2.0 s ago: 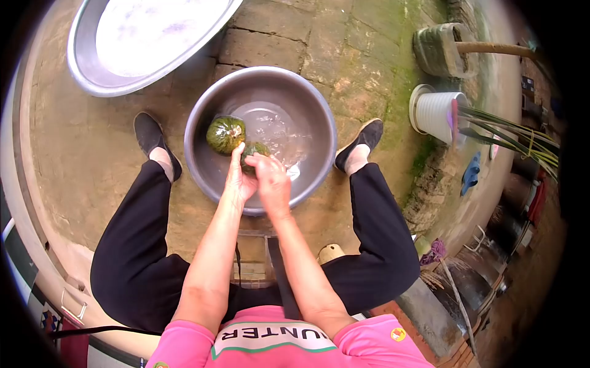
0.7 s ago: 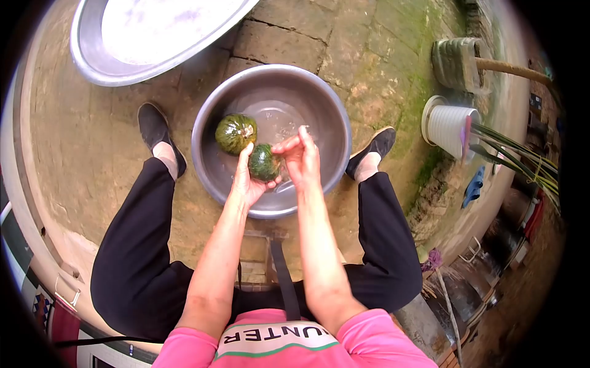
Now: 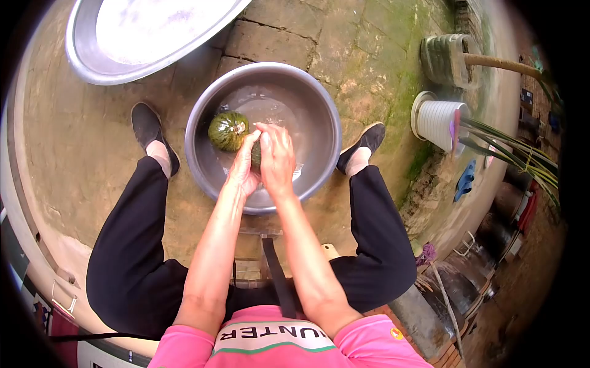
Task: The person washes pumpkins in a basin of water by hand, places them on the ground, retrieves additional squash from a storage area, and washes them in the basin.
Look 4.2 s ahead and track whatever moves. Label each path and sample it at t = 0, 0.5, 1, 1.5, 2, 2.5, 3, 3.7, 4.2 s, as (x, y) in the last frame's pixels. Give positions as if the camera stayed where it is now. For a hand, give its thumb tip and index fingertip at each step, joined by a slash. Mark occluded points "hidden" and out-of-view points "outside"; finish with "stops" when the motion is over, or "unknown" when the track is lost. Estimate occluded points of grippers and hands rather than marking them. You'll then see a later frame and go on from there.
small dark green pumpkin: (257, 154) (273, 147) (257, 151) (275, 148) (286, 146) (297, 138) (268, 150) (282, 146) (284, 147)
left hand: (254, 133)/(266, 134) (266, 138)/(273, 136) (239, 135)/(253, 139) (263, 122)/(275, 125) (302, 151)/(291, 130) (310, 158)/(289, 116) (280, 166)/(265, 138) (292, 168)/(284, 130) (291, 169)/(284, 124)
right hand: (263, 133)/(259, 133) (298, 129)/(279, 131) (305, 126)/(283, 140) (274, 118)/(263, 120) (290, 116)/(272, 124) (312, 111)/(290, 112) (304, 116)/(290, 119) (280, 110)/(266, 127) (294, 103)/(280, 116)

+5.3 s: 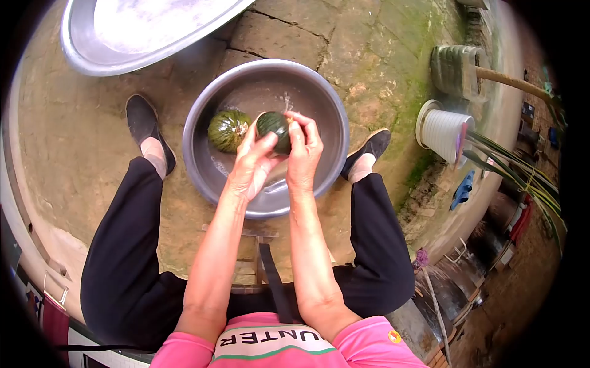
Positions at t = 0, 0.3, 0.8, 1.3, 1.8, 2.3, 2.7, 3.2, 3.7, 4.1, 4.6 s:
small dark green pumpkin: (275, 132) (255, 149) (264, 151) (275, 154) (262, 152) (282, 155) (265, 169) stops
larger green pumpkin with yellow patch: (229, 131) (229, 131) (229, 131) (229, 131) (229, 131) (236, 127) (237, 129) (240, 131) (255, 132) (250, 132) (256, 131)
left hand: (272, 135)/(273, 118) (232, 128)/(259, 124) (240, 128)/(254, 124) (261, 126)/(283, 131) (248, 132)/(260, 133) (245, 137)/(241, 108) (249, 143)/(225, 112) (220, 121)/(240, 117) (247, 129)/(249, 111) (234, 119)/(252, 120) (245, 124)/(252, 118)
right hand: (298, 121)/(287, 117) (322, 119)/(316, 115) (252, 142)/(254, 124) (295, 101)/(282, 102) (275, 132)/(264, 132) (268, 160)/(283, 144) (293, 138)/(292, 133) (260, 130)/(254, 123) (267, 98)/(263, 109) (270, 115)/(268, 121) (271, 127)/(279, 115)

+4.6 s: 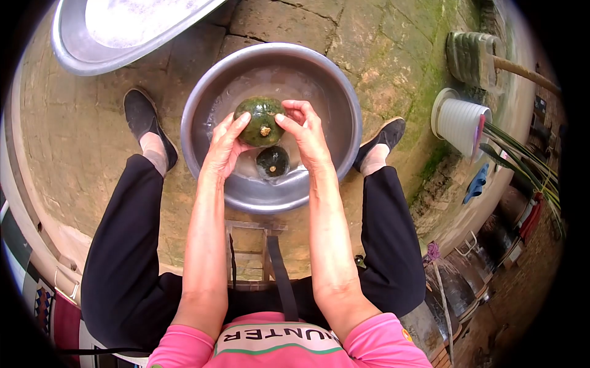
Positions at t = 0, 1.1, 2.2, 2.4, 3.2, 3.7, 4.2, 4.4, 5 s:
left hand: (246, 114)/(255, 108) (263, 135)/(236, 99) (261, 129)/(248, 107) (270, 133)/(250, 103) (274, 137)/(258, 107) (267, 134)/(251, 111) (276, 144)/(249, 106) (283, 147)/(249, 111) (270, 127)/(253, 104)
right hand: (275, 117)/(285, 103) (300, 93)/(277, 95) (252, 120)/(250, 111) (261, 94)/(253, 99) (259, 101)/(257, 105) (250, 112)/(246, 105) (281, 92)/(264, 96) (306, 88)/(291, 87) (254, 112)/(248, 105)

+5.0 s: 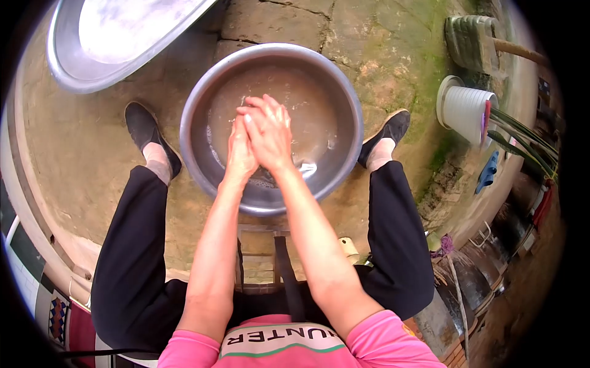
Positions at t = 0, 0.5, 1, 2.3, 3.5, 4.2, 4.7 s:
left hand: (269, 130)/(250, 108) (271, 133)/(249, 110) (247, 111)/(248, 115) (255, 123)/(252, 120) (253, 121)/(248, 120) (249, 114)/(245, 123) (250, 112)/(251, 115)
right hand: (250, 116)/(244, 109) (256, 116)/(253, 104) (265, 124)/(267, 106) (289, 112)/(285, 107) (378, 51)/(361, 43) (300, 110)/(285, 108) (258, 121)/(270, 101)

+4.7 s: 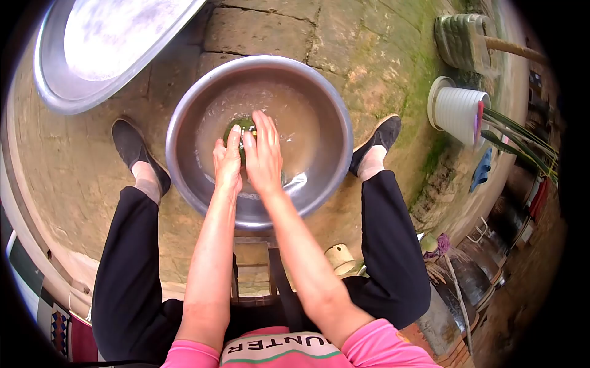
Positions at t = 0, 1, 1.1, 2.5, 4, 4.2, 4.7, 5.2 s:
larger green pumpkin with yellow patch: (243, 138) (253, 147) (262, 156) (367, 363) outside outside outside outside
left hand: (236, 126)/(237, 129) (241, 136)/(247, 134) (243, 146)/(253, 135) outside/(408, 336) outside unknown
right hand: (244, 136)/(255, 115) (268, 150)/(258, 150) (268, 172)/(277, 151) outside/(350, 344) (505, 336)/(491, 348) (495, 352)/(489, 354) outside/(464, 326) outside/(428, 310)

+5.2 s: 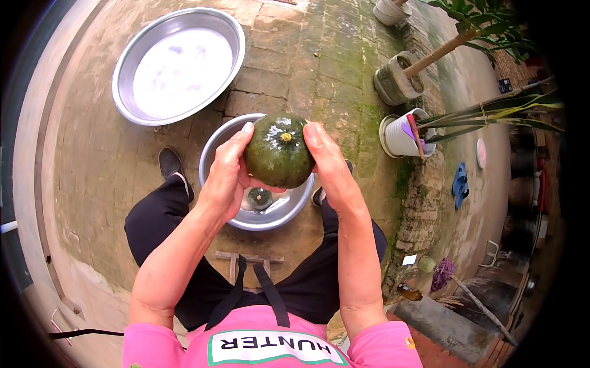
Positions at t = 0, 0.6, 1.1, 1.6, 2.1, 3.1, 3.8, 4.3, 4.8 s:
larger green pumpkin with yellow patch: (279, 151) (273, 138) (262, 152) (270, 156) (265, 159) (250, 159) (233, 154) (216, 157) (231, 161)
left hand: (248, 120)/(277, 129) (227, 109)/(267, 121) (220, 108)/(265, 107) (234, 118)/(270, 111) (231, 121)/(264, 114) (204, 120)/(258, 110) (203, 127)/(221, 127) (188, 134)/(206, 134) (210, 138)/(220, 141)
right hand: (308, 124)/(293, 125) (271, 163)/(302, 111) (265, 167)/(283, 111) (290, 142)/(289, 115) (294, 134)/(284, 122) (337, 125)/(303, 120) (300, 137)/(296, 140) (284, 144)/(283, 143) (245, 127)/(230, 130)

